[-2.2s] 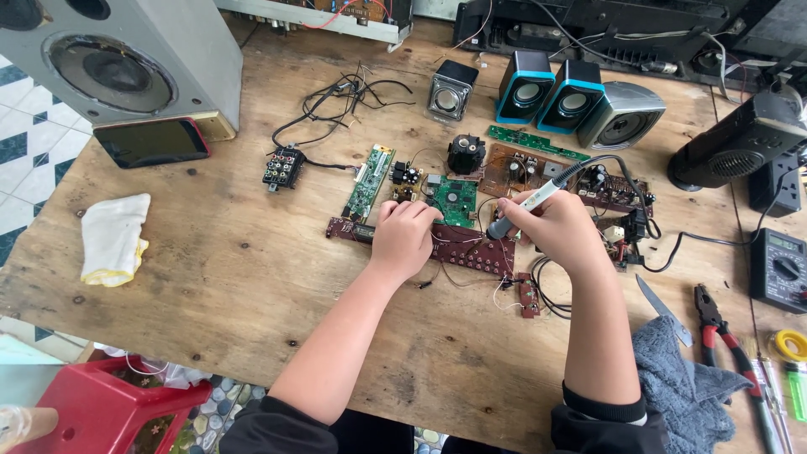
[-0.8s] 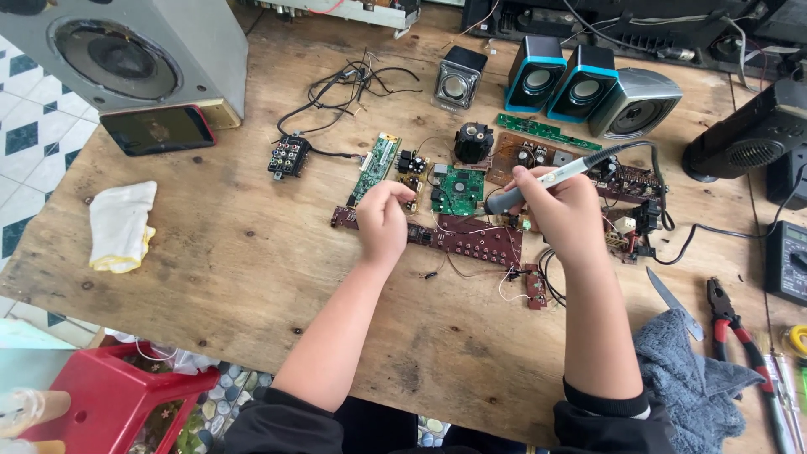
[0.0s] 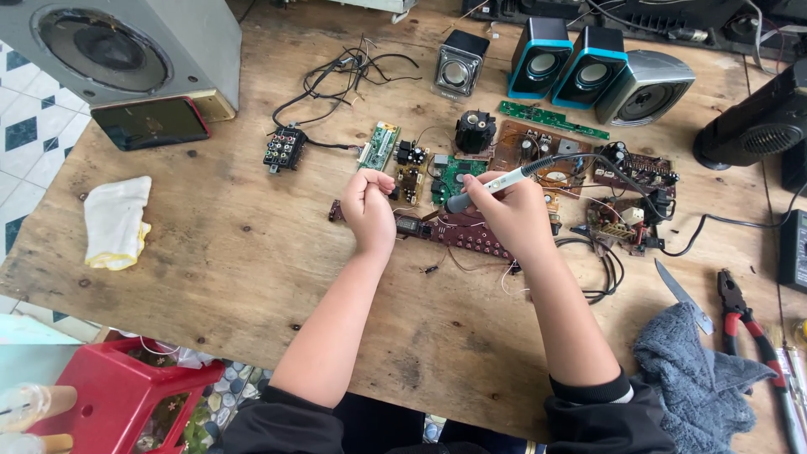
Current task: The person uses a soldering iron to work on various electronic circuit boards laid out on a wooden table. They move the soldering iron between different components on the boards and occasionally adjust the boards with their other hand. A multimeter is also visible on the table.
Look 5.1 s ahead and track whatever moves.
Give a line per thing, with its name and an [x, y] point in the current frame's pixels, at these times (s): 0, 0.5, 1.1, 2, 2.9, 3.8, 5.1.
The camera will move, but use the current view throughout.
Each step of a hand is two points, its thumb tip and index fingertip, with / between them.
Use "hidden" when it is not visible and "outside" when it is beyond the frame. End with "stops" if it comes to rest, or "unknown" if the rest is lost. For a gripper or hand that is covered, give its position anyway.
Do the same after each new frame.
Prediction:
white and gray soldering iron: [489, 188] [489, 188] [485, 189] [487, 185] [480, 189] [491, 182] [724, 159]
left hand: [373, 184]/[391, 185] [378, 182]/[397, 185] [378, 182]/[398, 185] [376, 182]/[398, 167] [380, 182]/[407, 167] [384, 181]/[410, 171] [412, 190]/[428, 177]
right hand: [469, 184]/[463, 194] [471, 182]/[465, 195] [464, 183]/[460, 196] [461, 177]/[459, 181] [456, 179]/[453, 184] [472, 171]/[468, 177] [705, 147]/[704, 150]

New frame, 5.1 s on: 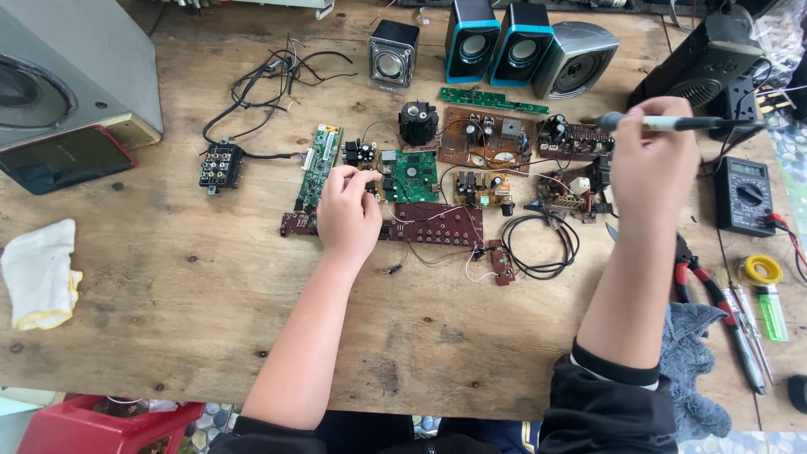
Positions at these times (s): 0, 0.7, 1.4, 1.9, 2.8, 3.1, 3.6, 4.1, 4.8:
white and gray soldering iron: [653, 122] [757, 142] [726, 135] [745, 142] [706, 161] [697, 166] [703, 191] [704, 193] [693, 190]
right hand: [634, 113]/[634, 116] [752, 119]/[741, 109] [730, 148]/[725, 128] [780, 161]/[751, 148] [722, 174]/[712, 166] [712, 181]/[703, 168] [719, 182]/[686, 162] [711, 182]/[708, 180] [690, 211]/[696, 201]

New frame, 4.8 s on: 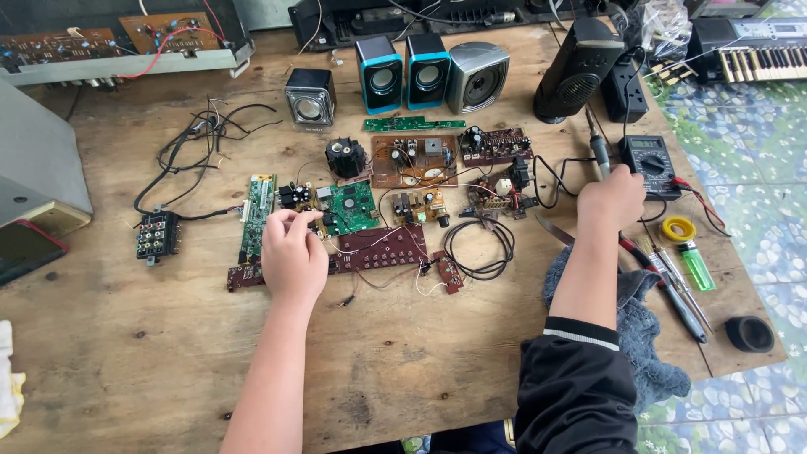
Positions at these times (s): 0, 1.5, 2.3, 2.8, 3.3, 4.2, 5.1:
blue-gray towel: [636, 334] [636, 334] [636, 334] [636, 334] [636, 334] [578, 345] [584, 340]
right hand: [608, 189]/[612, 178] [603, 187]/[611, 163] [602, 171]/[596, 162] [706, 115]/[698, 89] [756, 213]/[768, 196] [602, 297]/[617, 281] [612, 250]/[631, 238]

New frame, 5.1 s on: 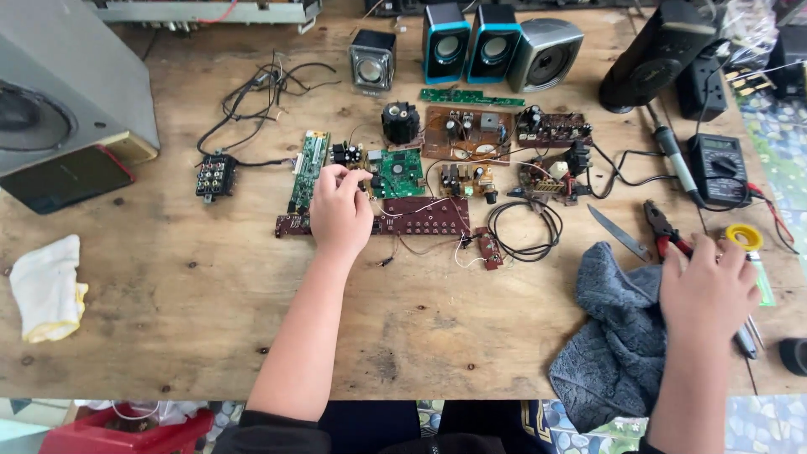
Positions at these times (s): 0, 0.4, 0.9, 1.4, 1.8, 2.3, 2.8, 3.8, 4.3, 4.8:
red and black pliers: [667, 236] [667, 236] [667, 236] [671, 247] [675, 249] [695, 257] [688, 257] [700, 263] stops
right hand: [669, 248]/[692, 240] [657, 251]/[689, 244] [714, 264]/[711, 268] [683, 263]/[702, 285] [697, 260]/[717, 273] [708, 267]/[736, 278] [674, 281]/[731, 260] [773, 302]/[755, 307] [777, 307]/[778, 303] [777, 334]/outside

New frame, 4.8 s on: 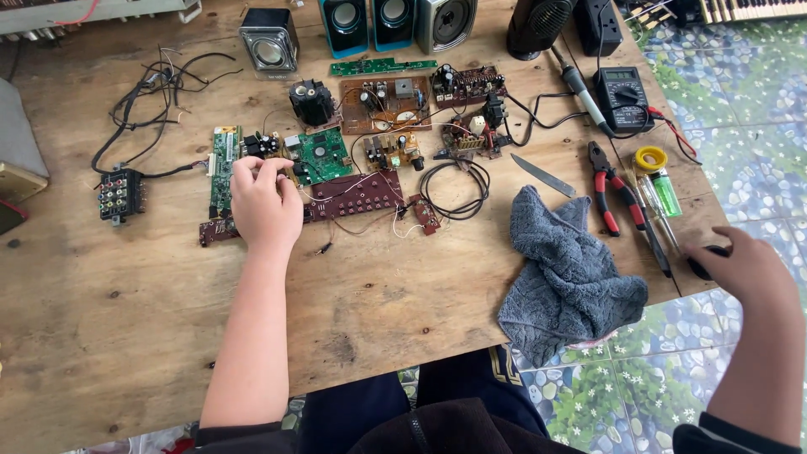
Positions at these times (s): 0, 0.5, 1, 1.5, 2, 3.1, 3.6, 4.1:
white and gray soldering iron: [584, 96] [584, 96] [584, 96] [584, 96] [579, 94] [629, 82] [589, 73] [580, 61]
black tape roll: [706, 261] [707, 228] [690, 214] [693, 219] stops
right hand: [687, 237]/[715, 232] [684, 224]/[716, 210] [679, 206]/[690, 203] [691, 186]/[698, 193] [544, 98]/[554, 124] [624, 101]/[633, 86] [592, 77]/[596, 69] [599, 79]/[595, 64]

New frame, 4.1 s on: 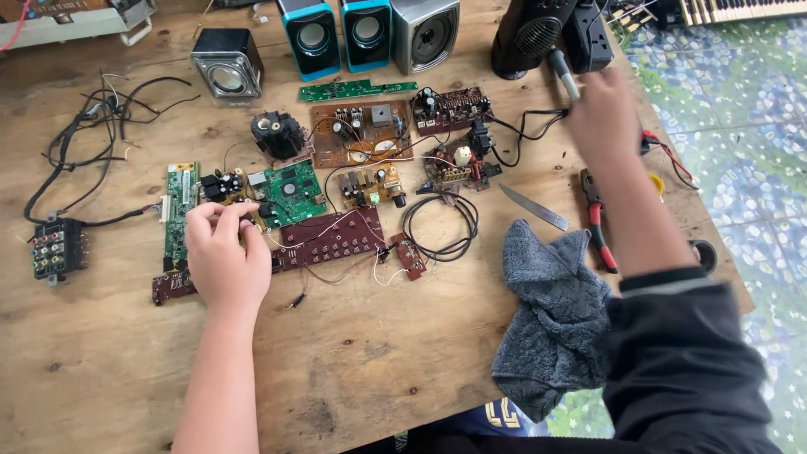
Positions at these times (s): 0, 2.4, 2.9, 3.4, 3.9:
black digital multimeter: hidden hidden [435, 371] [446, 344] [454, 337]
left hand: [241, 227]/[255, 210] [245, 238]/[254, 225] [237, 241]/[241, 228] [248, 242]/[259, 232] [465, 390]/[472, 362]

